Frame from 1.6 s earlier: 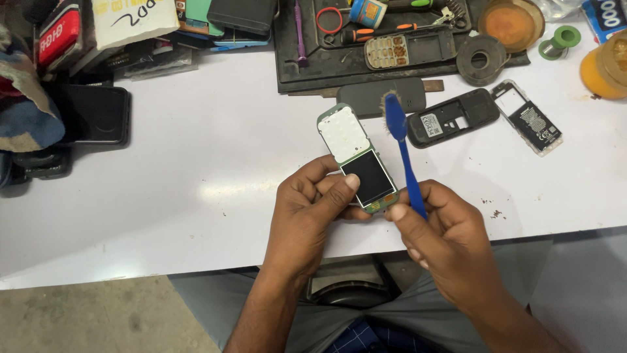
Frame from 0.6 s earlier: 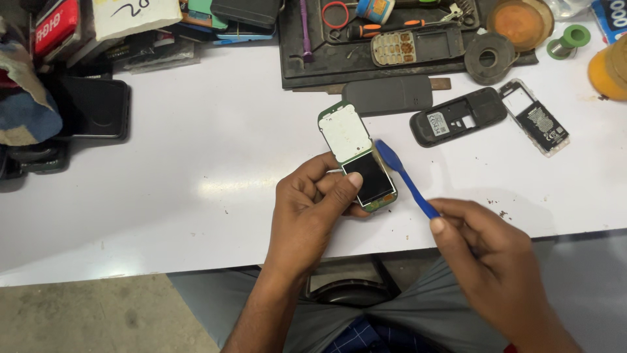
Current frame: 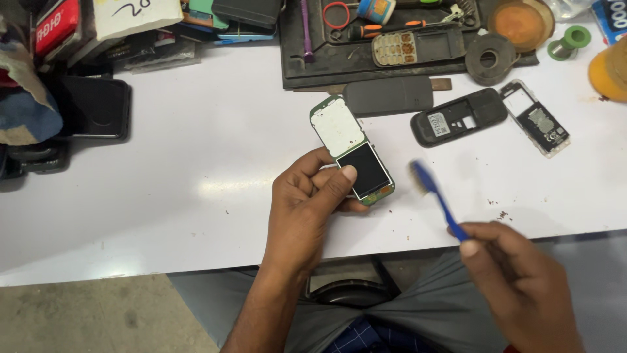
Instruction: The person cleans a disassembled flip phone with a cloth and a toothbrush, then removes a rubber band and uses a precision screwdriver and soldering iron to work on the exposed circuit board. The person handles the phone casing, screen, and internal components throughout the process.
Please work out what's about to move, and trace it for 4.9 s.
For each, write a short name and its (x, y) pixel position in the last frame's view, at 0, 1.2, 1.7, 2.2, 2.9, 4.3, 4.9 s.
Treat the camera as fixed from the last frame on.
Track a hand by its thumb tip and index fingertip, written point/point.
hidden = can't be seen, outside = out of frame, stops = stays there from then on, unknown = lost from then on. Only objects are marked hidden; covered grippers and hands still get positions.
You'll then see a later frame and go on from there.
green phone circuit board with screen and white keypad: (352, 151) (382, 252) (362, 210) (356, 200) (353, 206) (310, 180) (334, 140)
blue toothbrush: (448, 216) (387, 211) (447, 152) (422, 227) (442, 217) (561, 97) (563, 97)
left hand: (351, 170)/(357, 153) (397, 255)/(396, 234) (364, 191)/(370, 194) (353, 175)/(363, 178) (349, 184)/(357, 189) (303, 159)/(315, 160) (302, 140)/(327, 125)
right hand: (463, 244)/(454, 232) (412, 257)/(413, 252) (458, 194)/(439, 188) (429, 238)/(425, 225) (449, 225)/(446, 212) (572, 111)/(593, 95) (362, 159)/(368, 123)

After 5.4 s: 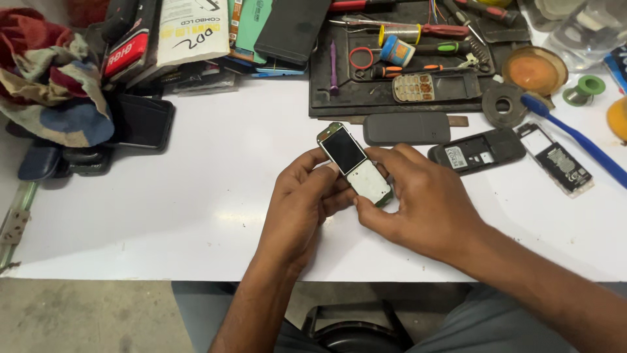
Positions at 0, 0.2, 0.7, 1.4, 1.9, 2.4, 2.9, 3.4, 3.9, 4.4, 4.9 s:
green phone circuit board with screen and white keypad: (356, 165) (359, 166) (362, 168) (365, 171) (378, 175) (376, 180) (385, 174) (428, 159) (426, 173) (403, 187) (399, 177)
left hand: (333, 166)/(346, 153) (341, 165)/(351, 155) (337, 173)/(354, 157) (334, 185)/(350, 156) (315, 122)/(320, 101) (337, 123)/(351, 90) (351, 176)/(377, 133) (329, 141)/(362, 77) (332, 141)/(365, 86) (354, 179)/(389, 129) (365, 167)/(384, 122)
right hand: (361, 206)/(369, 150) (364, 203)/(372, 153) (370, 198)/(377, 152) (363, 197)/(373, 153) (374, 203)/(381, 159) (375, 204)/(380, 162) (382, 198)/(389, 146) (448, 163)/(425, 152) (464, 171)/(407, 166) (428, 202)/(413, 186) (394, 206)/(411, 170)

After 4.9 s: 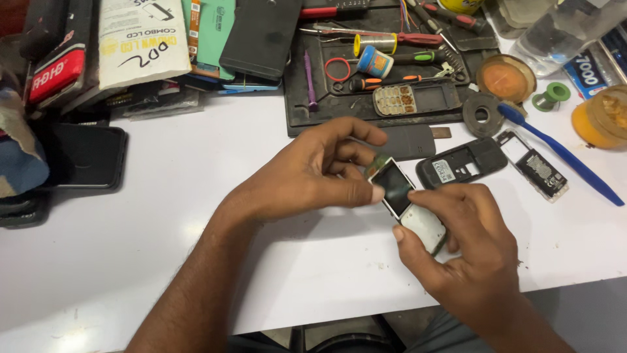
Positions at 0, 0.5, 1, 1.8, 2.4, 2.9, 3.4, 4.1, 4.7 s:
green phone circuit board with screen and white keypad: (406, 204) (398, 164) (333, 111) (312, 97) (348, 128) (354, 141) (353, 146) (350, 166) (343, 154)
red rubber band: (337, 69) (337, 69) (337, 69) hidden hidden hidden (381, 110) (389, 119) (350, 137)
left hand: (373, 199)/(384, 146) (392, 161)/(394, 162) (327, 112)/(330, 108) (305, 96)/(313, 81) (337, 130)/(346, 102) (340, 140)/(352, 95) (344, 145)/(346, 134) (339, 167)/(325, 139) (334, 149)/(316, 128)
right hand: (400, 232)/(415, 195) (388, 191)/(408, 152) (408, 98)/(419, 62) (315, 57)/(323, 48) (374, 80)/(366, 92) (378, 96)/(363, 100) (383, 90)/(384, 116) (386, 125)/(351, 115) (372, 123)/(357, 118)

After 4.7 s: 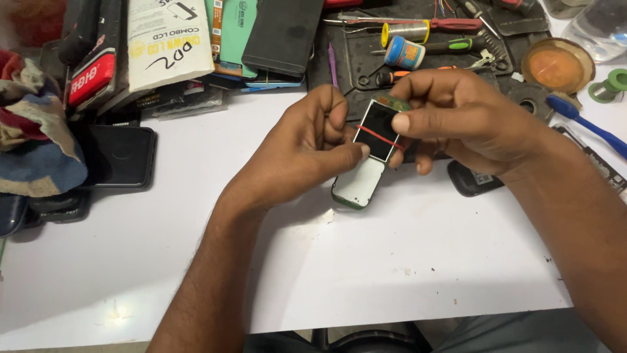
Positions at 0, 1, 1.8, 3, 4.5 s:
green phone circuit board with screen and white keypad: (370, 154) (356, 122) (368, 138) (376, 148) (398, 153)
red rubber band: (378, 135) (355, 107) (372, 120) (394, 75) (452, 74)
left hand: (361, 150)/(342, 127) (349, 120)/(353, 96) (362, 135)/(359, 104) (362, 151)/(362, 77) (380, 150)/(396, 122)
right hand: (402, 122)/(385, 116) (374, 128)/(377, 107) (388, 98)/(382, 93) (411, 73)/(407, 74) (479, 38)/(476, 83)

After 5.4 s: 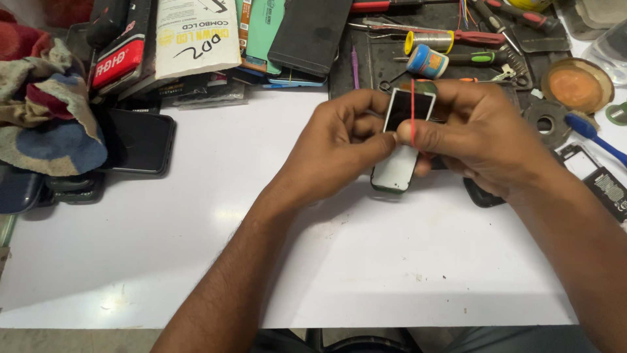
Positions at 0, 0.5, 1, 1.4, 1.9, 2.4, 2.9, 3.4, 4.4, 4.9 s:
green phone circuit board with screen and white keypad: (404, 137) (366, 91) (346, 74) (380, 91) (372, 85) (381, 89) (373, 86) (353, 87) (357, 106) (364, 118)
red rubber band: (412, 113) (373, 90) (335, 52) (380, 70) (366, 63) (377, 70) (365, 66) (357, 89) (359, 108) (366, 123)
left hand: (394, 140)/(402, 119) (361, 90)/(358, 71) (336, 75)/(334, 57) (373, 94)/(373, 68) (368, 90)/(365, 73) (377, 100)/(373, 84) (370, 95)/(362, 84) (344, 86)/(339, 78) (359, 76)/(351, 67) (312, 59)/(334, 44)
right hand: (407, 130)/(399, 115) (397, 123)/(383, 114) (396, 117)/(389, 96) (396, 112)/(404, 108) (384, 126)/(388, 122) (384, 124)/(383, 127) (380, 135)/(393, 139) (388, 137)/(405, 138) (376, 147)/(384, 129) (380, 160)/(383, 116)

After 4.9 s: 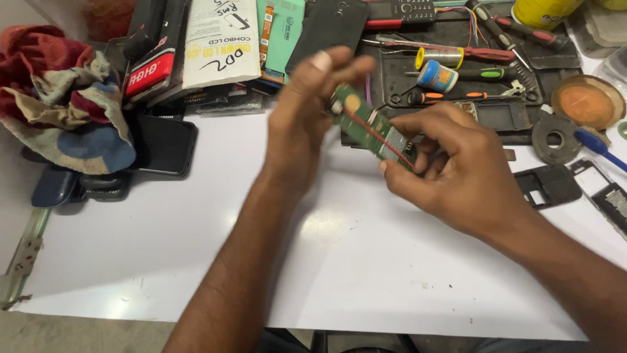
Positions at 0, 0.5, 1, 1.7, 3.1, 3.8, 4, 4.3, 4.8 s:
green phone circuit board with screen and white keypad: (373, 127) (388, 201) (392, 207) (386, 202) (387, 201) (383, 195) (382, 197) (379, 193) (368, 180)
red rubber band: (375, 132) (388, 204) (392, 210) (386, 205) (387, 202) (383, 198) (382, 199) (378, 196) (369, 183)
purple precision screwdriver: (368, 88) (368, 88) (368, 88) (368, 88) hidden (452, 144) (488, 132) (451, 172) (460, 215)
left hand: (325, 71)/(347, 58) (376, 229)/(378, 159) (362, 219)/(373, 182) (359, 219)/(367, 193) (356, 219)/(366, 160) (360, 210)/(362, 181) (356, 214)/(358, 185) (357, 212)/(364, 178) (345, 197)/(348, 169)
right hand: (388, 169)/(392, 127) (416, 230)/(408, 182) (420, 242)/(416, 187) (429, 203)/(427, 170) (384, 120)/(365, 112) (508, 94)/(471, 132) (467, 127)/(488, 145) (432, 192)/(418, 176) (409, 223)/(414, 207)

